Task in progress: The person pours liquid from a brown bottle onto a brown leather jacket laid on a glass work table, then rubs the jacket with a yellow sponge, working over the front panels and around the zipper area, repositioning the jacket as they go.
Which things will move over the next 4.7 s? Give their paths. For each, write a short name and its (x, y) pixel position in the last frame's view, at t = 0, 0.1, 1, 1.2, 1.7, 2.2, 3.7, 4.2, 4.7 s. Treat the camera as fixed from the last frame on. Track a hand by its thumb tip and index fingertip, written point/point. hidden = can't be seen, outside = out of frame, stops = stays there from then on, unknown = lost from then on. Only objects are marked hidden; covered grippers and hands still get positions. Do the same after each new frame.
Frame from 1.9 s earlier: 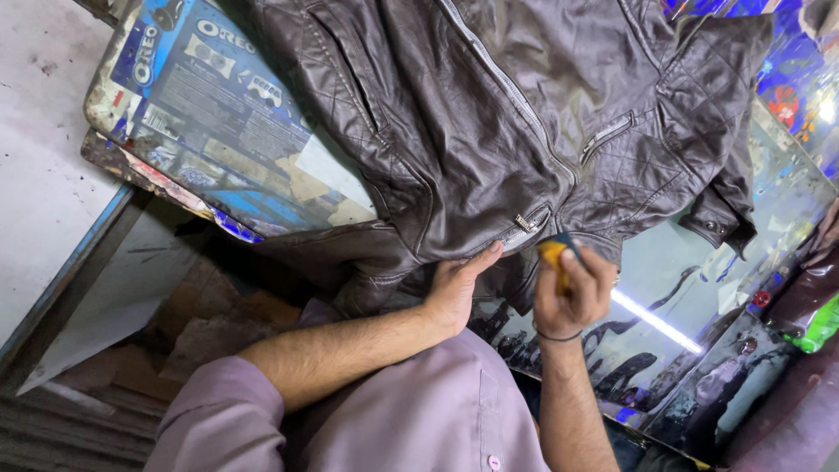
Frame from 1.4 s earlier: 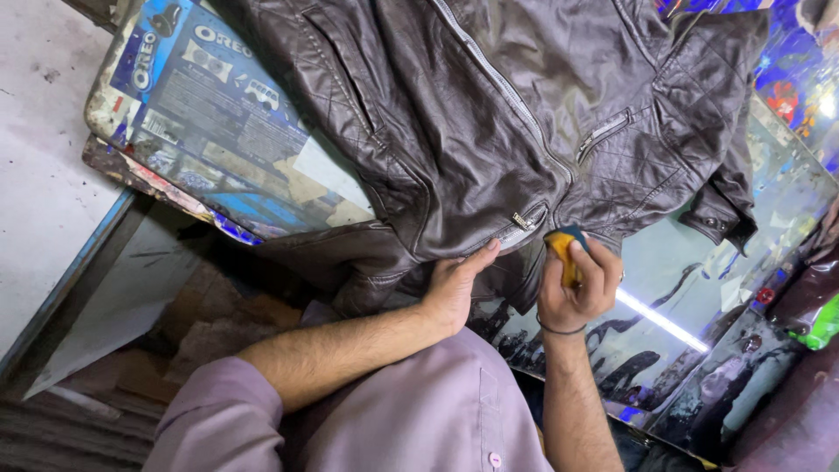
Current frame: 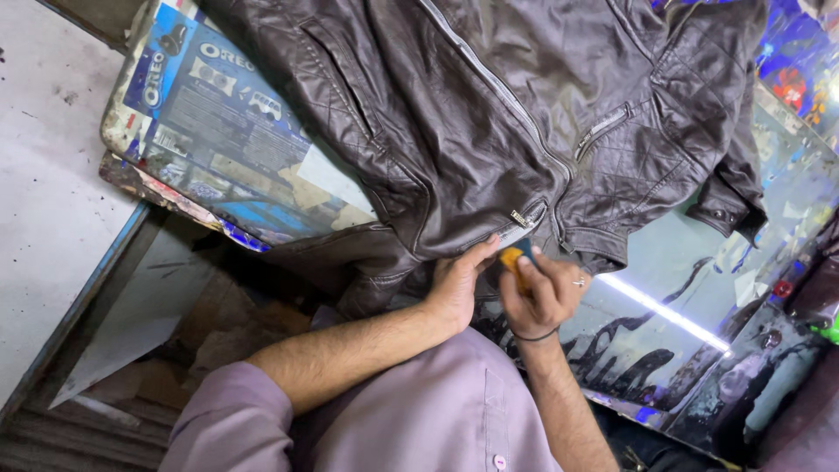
yellow sponge with blue pad: (516, 257) (520, 255) (520, 257) (515, 258) (545, 252) (514, 263) (496, 286) (494, 299) (495, 302)
left hand: (492, 241)/(495, 239) (493, 240)/(494, 238) (493, 242)/(495, 241) (493, 241)/(496, 241) (490, 240)/(497, 240) (467, 239)/(476, 240) (461, 229)/(462, 216) (475, 249)/(471, 228) (472, 245)/(474, 242)
right hand: (512, 268)/(522, 264) (516, 262)/(526, 260) (516, 263)/(524, 263) (512, 267)/(519, 265) (539, 255)/(554, 257) (504, 265)/(524, 262) (491, 296)/(508, 260) (492, 313)/(474, 281) (495, 315)/(482, 284)

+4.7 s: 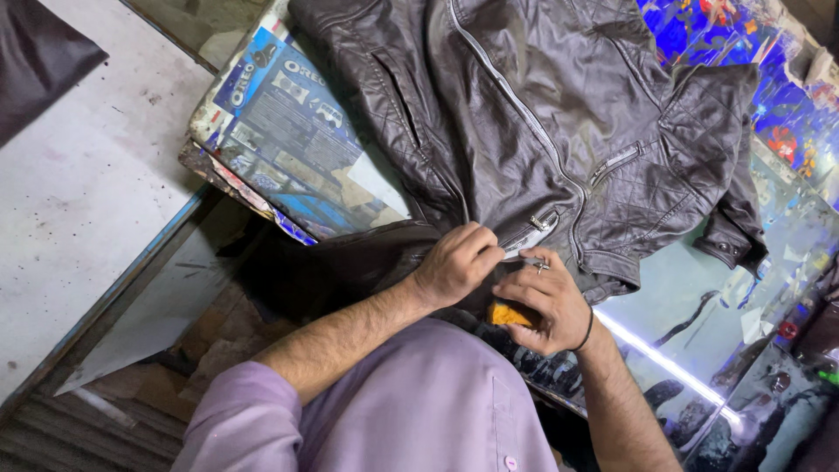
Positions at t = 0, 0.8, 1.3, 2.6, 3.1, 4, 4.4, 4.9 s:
yellow sponge with blue pad: (511, 313) (551, 277) (546, 275) (522, 281) (520, 284) (564, 266) (552, 266) (580, 252)
left hand: (493, 258)/(495, 254) (495, 268)/(508, 259) (502, 266)/(500, 262) (493, 259)/(514, 245) (491, 259)/(514, 247) (490, 268)/(503, 259) (496, 273)/(497, 273) (488, 269)/(490, 265)
right hand: (511, 327)/(501, 294) (546, 275)/(570, 263) (541, 278)/(553, 260) (514, 282)/(526, 271) (518, 285)/(528, 270) (557, 263)/(568, 254) (555, 273)/(562, 262) (572, 250)/(590, 240)

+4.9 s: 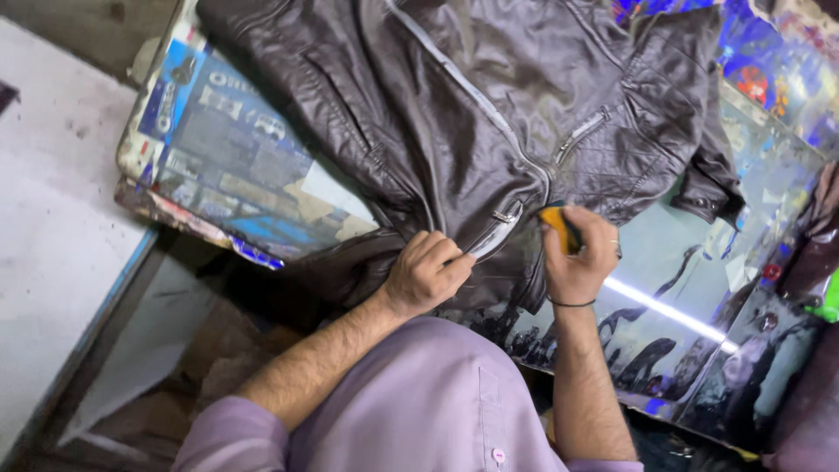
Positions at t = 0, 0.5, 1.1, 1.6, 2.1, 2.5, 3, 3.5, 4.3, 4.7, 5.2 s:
brown leather jacket: (485, 111) (471, 100) (465, 101) (470, 95) (462, 96) (463, 97) (464, 98) (466, 101) (462, 98) (469, 93) (464, 85)
yellow sponge with blue pad: (560, 227) (532, 225) (501, 265) (536, 245) (519, 245) (540, 225) (527, 237) (539, 240) (576, 238) (561, 216) (542, 251)
left hand: (468, 259)/(470, 256) (446, 265)/(452, 263) (438, 267)/(445, 267) (475, 266)/(476, 236) (477, 232)/(474, 223) (479, 240)/(492, 233) (481, 243)/(488, 239) (472, 251)/(481, 242) (480, 237)/(492, 242) (491, 223)/(495, 216) (457, 223)/(455, 210)
right hand: (551, 226)/(568, 214) (524, 227)/(536, 209) (495, 270)/(500, 250) (535, 241)/(555, 222) (514, 245)/(536, 226) (529, 234)/(546, 200) (519, 244)/(538, 218) (528, 244)/(551, 222) (599, 240)/(580, 213) (578, 217)/(556, 193) (539, 274)/(529, 235)

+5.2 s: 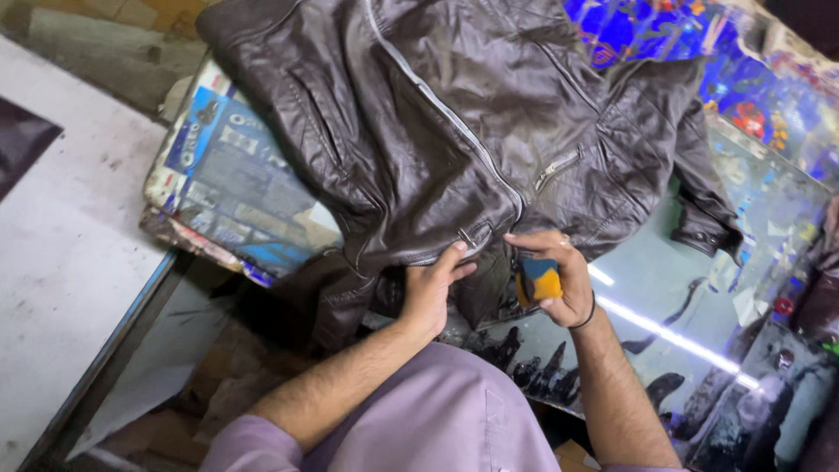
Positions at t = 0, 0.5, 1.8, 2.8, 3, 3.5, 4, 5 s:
brown leather jacket: (465, 121) (460, 120) (465, 125) (464, 137) stops
yellow sponge with blue pad: (541, 279) (522, 250) (561, 251) (517, 314) (514, 314) (535, 279) (520, 261) (510, 277)
left hand: (460, 250)/(458, 238) (460, 266)/(451, 243) (491, 258)/(506, 246) (485, 268)/(491, 253) (484, 270)/(490, 254) (484, 269)/(490, 264) (487, 270)/(489, 266) (482, 267)/(480, 263)
right hand: (539, 303)/(529, 264) (541, 257)/(516, 225) (577, 273)/(576, 239) (500, 316)/(520, 287) (501, 331)/(517, 290) (532, 288)/(566, 263) (515, 276)/(518, 258) (503, 286)/(506, 273)

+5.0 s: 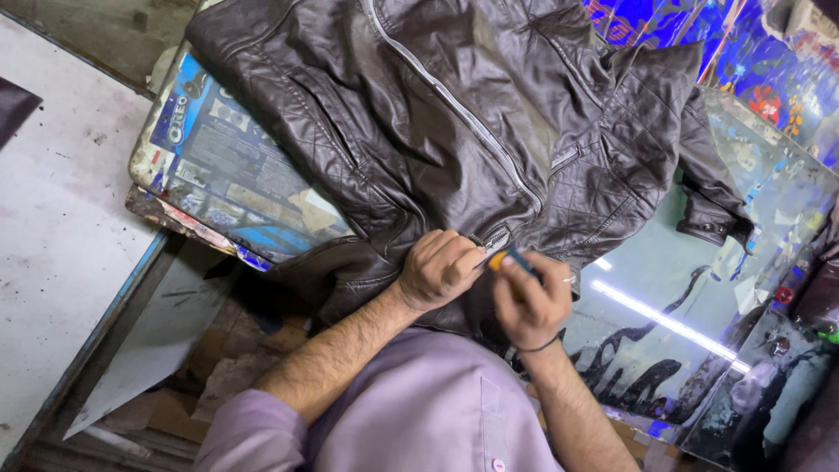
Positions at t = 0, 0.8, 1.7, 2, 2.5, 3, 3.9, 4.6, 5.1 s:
brown leather jacket: (468, 118) (470, 114) (473, 118) (475, 123) (479, 127) (478, 129) (444, 129) (418, 115) (410, 111)
yellow sponge with blue pad: (511, 264) (528, 251) (533, 268) (529, 270) (523, 261) (502, 275) (533, 282) (726, 366) (696, 350)
left hand: (483, 254)/(482, 250) (485, 252)/(486, 249) (458, 269)/(464, 258) (456, 277)/(469, 269) (461, 268)/(463, 263) (459, 271)/(459, 265) (411, 274)/(414, 262) (350, 228)/(351, 226) (350, 214)/(328, 189)
right hand: (503, 272)/(507, 260) (519, 263)/(524, 253) (525, 268)/(542, 259) (521, 275)/(535, 263) (514, 267)/(527, 256) (498, 282)/(503, 273) (525, 288)/(545, 280) (718, 357)/(733, 359) (687, 348)/(698, 346)

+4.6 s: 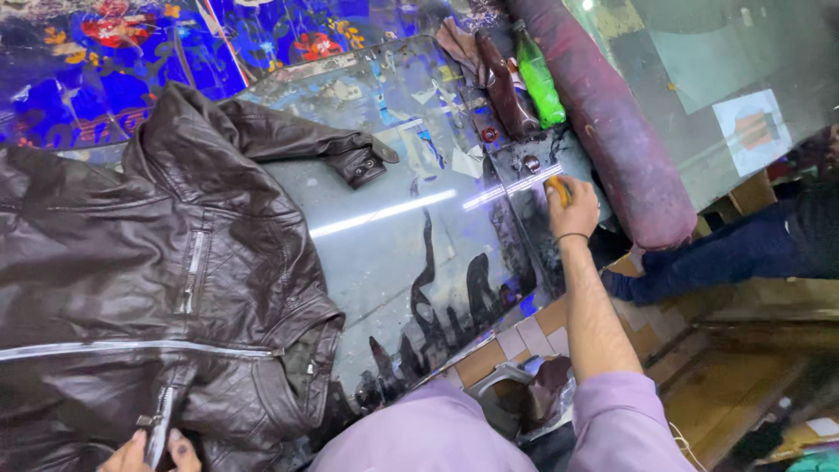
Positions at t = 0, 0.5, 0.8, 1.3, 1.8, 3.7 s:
brown leather jacket: (131, 295) (120, 300) (115, 299) (105, 299) (98, 380) (121, 340)
yellow sponge with blue pad: (557, 190) (538, 196) (541, 200) (559, 212) (464, 247) hidden
left hand: (182, 427)/(170, 433) (164, 422)/(115, 432) (153, 435)/(120, 442) (187, 415)/(168, 413) (215, 427)/(147, 436) (271, 342)/(243, 346)
right hand: (547, 190)/(556, 181) (531, 201)/(536, 193) (541, 205)/(543, 194) (555, 213)/(560, 204) (473, 250)/(465, 230) unknown

